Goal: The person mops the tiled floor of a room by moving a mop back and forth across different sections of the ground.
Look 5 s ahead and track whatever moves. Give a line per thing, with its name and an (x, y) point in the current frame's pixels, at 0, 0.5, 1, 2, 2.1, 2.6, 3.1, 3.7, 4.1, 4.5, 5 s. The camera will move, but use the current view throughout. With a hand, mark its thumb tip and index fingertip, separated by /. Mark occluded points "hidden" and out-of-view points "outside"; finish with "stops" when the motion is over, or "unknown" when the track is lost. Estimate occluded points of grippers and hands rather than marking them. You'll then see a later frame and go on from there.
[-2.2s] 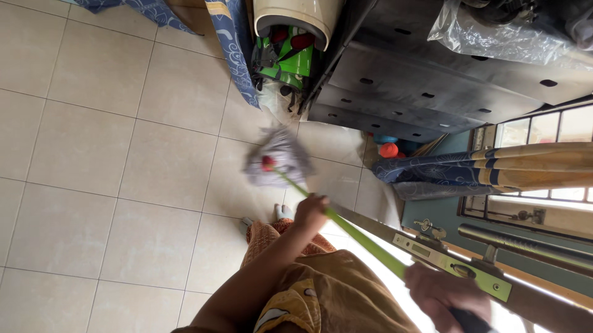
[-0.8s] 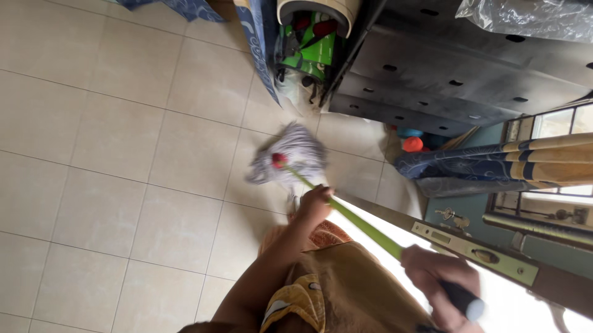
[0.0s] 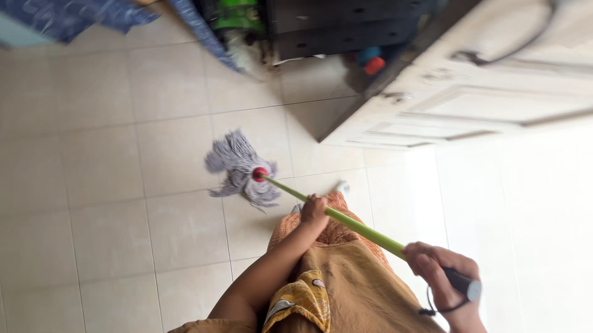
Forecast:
string mop with green handle: (296, 194) (407, 193) (574, 216) (526, 264) (533, 290) outside (478, 250) (464, 324) outside (451, 248) (458, 279)
left hand: (326, 205)/(322, 208) (406, 220)/(405, 221) (522, 244)/(525, 242) (468, 282)/(468, 284) (469, 307)/(467, 308) outside (434, 271)/(430, 263) (405, 325)/(402, 317) outside (403, 265)/(405, 260) (406, 281)/(406, 283)
right hand: (422, 255)/(413, 265) (506, 307)/(503, 322) outside outside outside outside outside outside outside outside outside

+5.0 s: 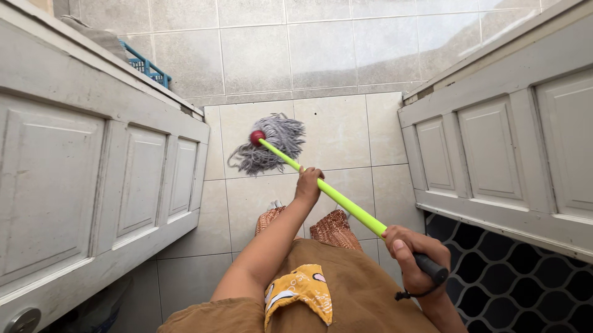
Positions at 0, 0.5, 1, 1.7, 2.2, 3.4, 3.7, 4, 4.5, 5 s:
string mop with green handle: (293, 164) (426, 165) (337, 180) (388, 189) (421, 196) (337, 255) (404, 249) (397, 254) (267, 285) (352, 310)
left hand: (320, 178)/(322, 178) (429, 194)/(429, 191) (348, 190)/(348, 190) (406, 203)/(400, 205) (429, 218)/(427, 213) (361, 254)/(362, 250) (416, 258)/(412, 251) (405, 266)/(403, 260) (294, 276)/(289, 273) (366, 297)/(368, 294)
right hand: (399, 240)/(400, 259) (546, 263)/(536, 273) (483, 236)/(495, 249) (551, 274)/(550, 292) (538, 307)/(549, 325) outside outside outside outside outside

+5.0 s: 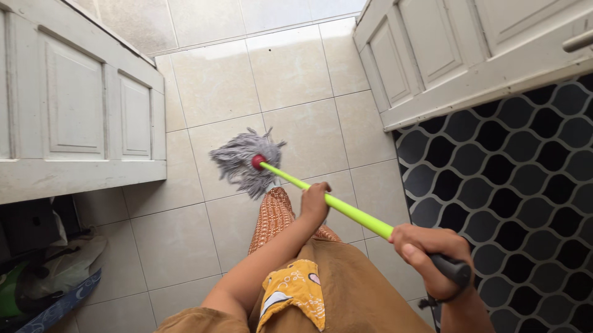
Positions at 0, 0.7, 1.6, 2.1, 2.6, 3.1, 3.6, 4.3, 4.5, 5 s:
string mop with green handle: (297, 182) (395, 189) (139, 239) (120, 258) (242, 245) (170, 273) (142, 290) (380, 255) (411, 256) (339, 288)
left hand: (327, 194)/(328, 192) (412, 207)/(409, 204) (188, 227)/(181, 219) (172, 244)/(169, 232) (297, 248)/(292, 241) (230, 261)/(223, 258) (188, 269)/(187, 266) (407, 254)/(397, 252) (420, 258)/(419, 252) (357, 289)/(355, 280)
right hand: (411, 247)/(412, 266) (486, 292)/(484, 304) (207, 252)/(205, 257) (174, 284)/(176, 287) outside (245, 325)/(263, 323) (195, 326)/(211, 328) outside outside outside

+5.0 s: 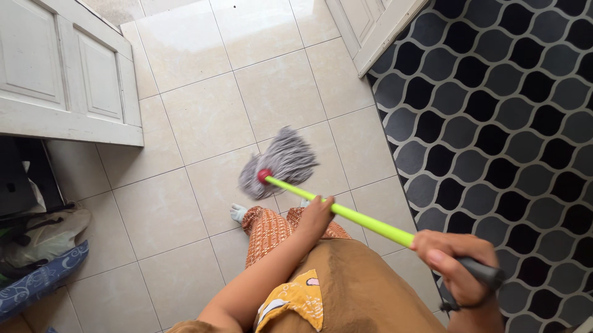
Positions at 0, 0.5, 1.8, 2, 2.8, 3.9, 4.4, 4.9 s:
string mop with green handle: (304, 193) (363, 201) (113, 273) (70, 297) (278, 273) (306, 298) (391, 272) (308, 281)
left hand: (333, 213)/(331, 203) (379, 226)/(383, 219) (167, 254)/(162, 248) (130, 270)/(113, 268) (318, 269)/(320, 265) (342, 290)/(347, 289) (410, 276)/(413, 274) (350, 284)/(345, 277)
right hand: (438, 255)/(446, 275) (472, 303)/(468, 328) (158, 298)/(170, 297) (96, 329)/(103, 324) outside outside outside outside

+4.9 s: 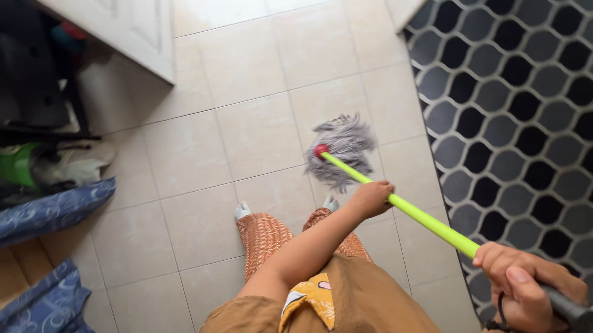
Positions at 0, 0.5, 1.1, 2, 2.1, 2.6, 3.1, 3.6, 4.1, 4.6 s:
string mop with green handle: (361, 179) (167, 194) (88, 235) (242, 241) (233, 243) (105, 262) (75, 282) (181, 254) (79, 304) (118, 321)
left hand: (392, 203)/(388, 197) (213, 182)/(214, 184) (142, 225)/(133, 218) (297, 235)/(290, 229) (288, 237)/(280, 230) (163, 236)/(163, 234) (136, 258)/(143, 259) (226, 271)/(221, 266) (153, 273)/(153, 275) (177, 288)/(180, 289)
right hand: (520, 269)/(514, 291) (253, 172)/(251, 182) (139, 236)/(139, 236) outside outside (161, 270)/(172, 280) (123, 299)/(124, 308) outside outside outside

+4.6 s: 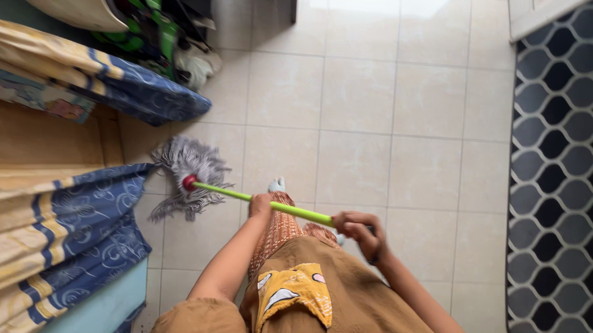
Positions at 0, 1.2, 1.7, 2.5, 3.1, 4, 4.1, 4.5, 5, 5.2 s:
string mop with green handle: (243, 196) (358, 199) (402, 184) (509, 155) (494, 167) outside outside (558, 217) (522, 222) outside
left hand: (270, 198)/(272, 201) (354, 205)/(354, 204) (392, 200)/(393, 200) (471, 186)/(474, 183) (462, 187)/(466, 188) outside outside (508, 232)/(508, 230) (497, 232)/(492, 235) (565, 251)/(569, 250)
right hand: (349, 227)/(351, 236) (479, 312)/(478, 315) (561, 295)/(557, 304) outside outside outside outside outside outside outside

